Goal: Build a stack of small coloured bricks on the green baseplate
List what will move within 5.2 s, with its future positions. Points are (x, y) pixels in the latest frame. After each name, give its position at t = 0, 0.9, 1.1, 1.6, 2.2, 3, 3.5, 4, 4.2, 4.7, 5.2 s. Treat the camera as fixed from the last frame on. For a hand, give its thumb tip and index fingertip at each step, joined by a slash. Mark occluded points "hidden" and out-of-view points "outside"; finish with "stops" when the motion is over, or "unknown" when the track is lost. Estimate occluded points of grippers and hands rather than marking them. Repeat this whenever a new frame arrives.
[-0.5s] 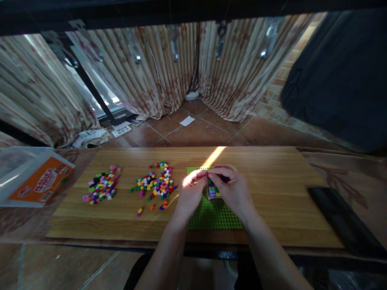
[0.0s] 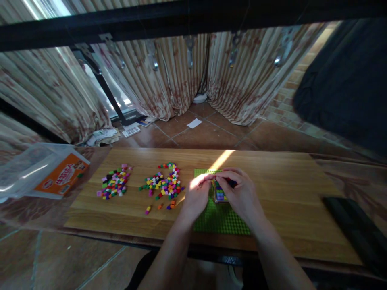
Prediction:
small red brick: hidden hidden hidden hidden (209, 175) (231, 174) (224, 177) stops
left hand: (211, 180)/(217, 178) (164, 169)/(170, 160) (166, 170)/(172, 165) (166, 166)/(169, 162) (208, 170)/(205, 164) (208, 178)/(208, 177) (213, 183)/(211, 184) (211, 183)/(211, 183) (212, 183)/(213, 183) stops
right hand: (219, 177)/(214, 177) (235, 172)/(231, 171) (235, 172)/(232, 171) (235, 171)/(231, 170) (209, 184)/(212, 177) (232, 177)/(229, 175) (229, 179)/(221, 178) (227, 180)/(220, 178) (226, 180)/(219, 178) (227, 180)/(219, 178) (234, 175)/(228, 171)

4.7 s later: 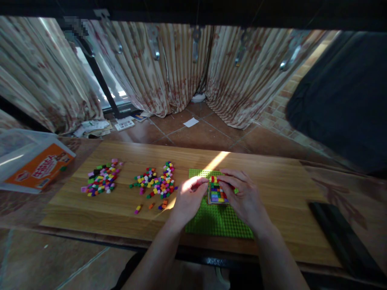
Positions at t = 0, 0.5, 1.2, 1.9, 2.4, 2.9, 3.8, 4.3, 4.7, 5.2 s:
small green brick: hidden hidden hidden hidden (204, 180) (207, 180) (219, 182) (220, 182) (217, 182) (216, 184)
left hand: (208, 185)/(210, 183) (207, 185)/(210, 183) (208, 185)/(212, 183) (208, 185)/(211, 182) (204, 179)/(207, 178) (208, 181)/(210, 174) (206, 178)/(207, 179) stops
right hand: (222, 181)/(215, 179) (230, 177)/(224, 173) (221, 179)/(218, 175) (219, 179)/(217, 176) (230, 172)/(227, 169) (210, 185)/(204, 181) (223, 181)/(221, 180) (224, 180)/(219, 181) (220, 179)/(217, 181) (220, 181)/(219, 180)

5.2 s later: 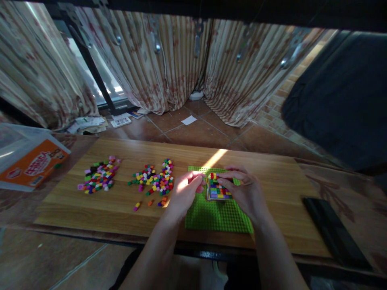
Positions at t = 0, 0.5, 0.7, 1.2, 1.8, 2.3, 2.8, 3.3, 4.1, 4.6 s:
small green brick: hidden hidden hidden hidden hidden (208, 179) (234, 180) (225, 178) stops
left hand: (204, 176)/(206, 179) (204, 176)/(206, 180) (205, 176)/(206, 180) (205, 177)/(207, 180) (206, 177)/(207, 177) (211, 181)/(211, 172) (204, 178)/(205, 175) (207, 180)/(208, 177) (220, 192)/(223, 186) (219, 192)/(222, 186)
right hand: (219, 178)/(218, 177) (226, 175)/(224, 170) (225, 175)/(222, 170) (220, 177)/(217, 174) (235, 168)/(232, 166) (212, 182)/(205, 178) (238, 180)/(234, 180) (228, 181)/(224, 182) (227, 182)/(228, 177) (228, 179)/(229, 176)

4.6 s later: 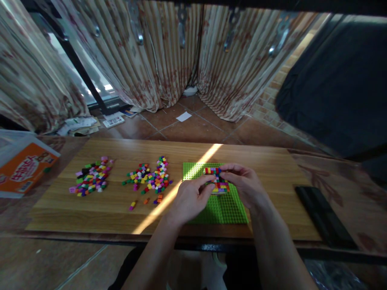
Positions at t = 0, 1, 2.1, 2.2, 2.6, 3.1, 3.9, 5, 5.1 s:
small orange brick: hidden (159, 200) (183, 178) (186, 177) (198, 181) (231, 167) (219, 176) hidden hidden
left hand: (213, 186)/(216, 180) (157, 206)/(161, 200) (185, 181)/(185, 177) (186, 180)/(187, 176) (197, 180)/(197, 180) (197, 174)/(198, 176) (198, 174)/(196, 176) (201, 178)/(201, 174) (202, 179)/(202, 174)
right hand: (222, 173)/(223, 169) (236, 162)/(238, 163) (220, 170)/(216, 170) (213, 177)/(206, 174) (201, 186)/(193, 178) (230, 169)/(227, 167) (220, 177)/(219, 177) (239, 163)/(238, 160) (239, 162)/(237, 160)

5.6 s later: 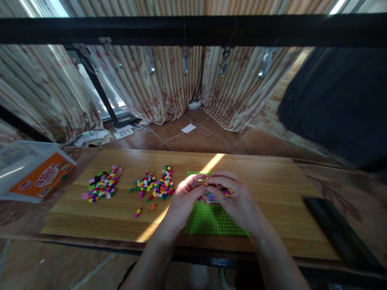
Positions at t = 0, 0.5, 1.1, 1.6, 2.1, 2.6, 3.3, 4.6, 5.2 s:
left hand: (208, 187)/(209, 178) (211, 187)/(212, 178) (204, 185)/(205, 181) (204, 187)/(205, 183) (201, 186)/(203, 181) (201, 185)/(203, 181) (199, 187)/(201, 181) (143, 216)/(145, 206) (157, 213)/(155, 200)
right hand: (210, 187)/(202, 183) (210, 188)/(203, 186) (222, 180)/(217, 180) (220, 182)/(214, 184) (219, 184)/(219, 179) (221, 181)/(220, 176) (219, 181)/(217, 177) (171, 194)/(171, 188) (172, 186)/(171, 183)

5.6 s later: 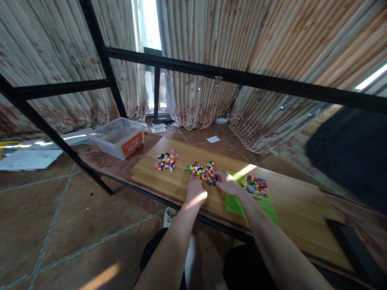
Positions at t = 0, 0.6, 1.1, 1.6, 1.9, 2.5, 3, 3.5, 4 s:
left hand: (203, 189)/(201, 180) (203, 187)/(202, 177) (203, 184)/(204, 177) (204, 183)/(206, 176) (204, 184)/(207, 175) (202, 186)/(201, 178) (233, 201)/(229, 194) (259, 183)/(260, 183) (256, 182)/(251, 179)
right hand: (217, 183)/(212, 174) (210, 186)/(207, 177) (209, 183)/(204, 177) (206, 179)/(204, 178) (206, 178)/(205, 177) (225, 189)/(226, 191) (276, 202)/(278, 205) (265, 188)/(268, 188) (276, 185)/(272, 188)

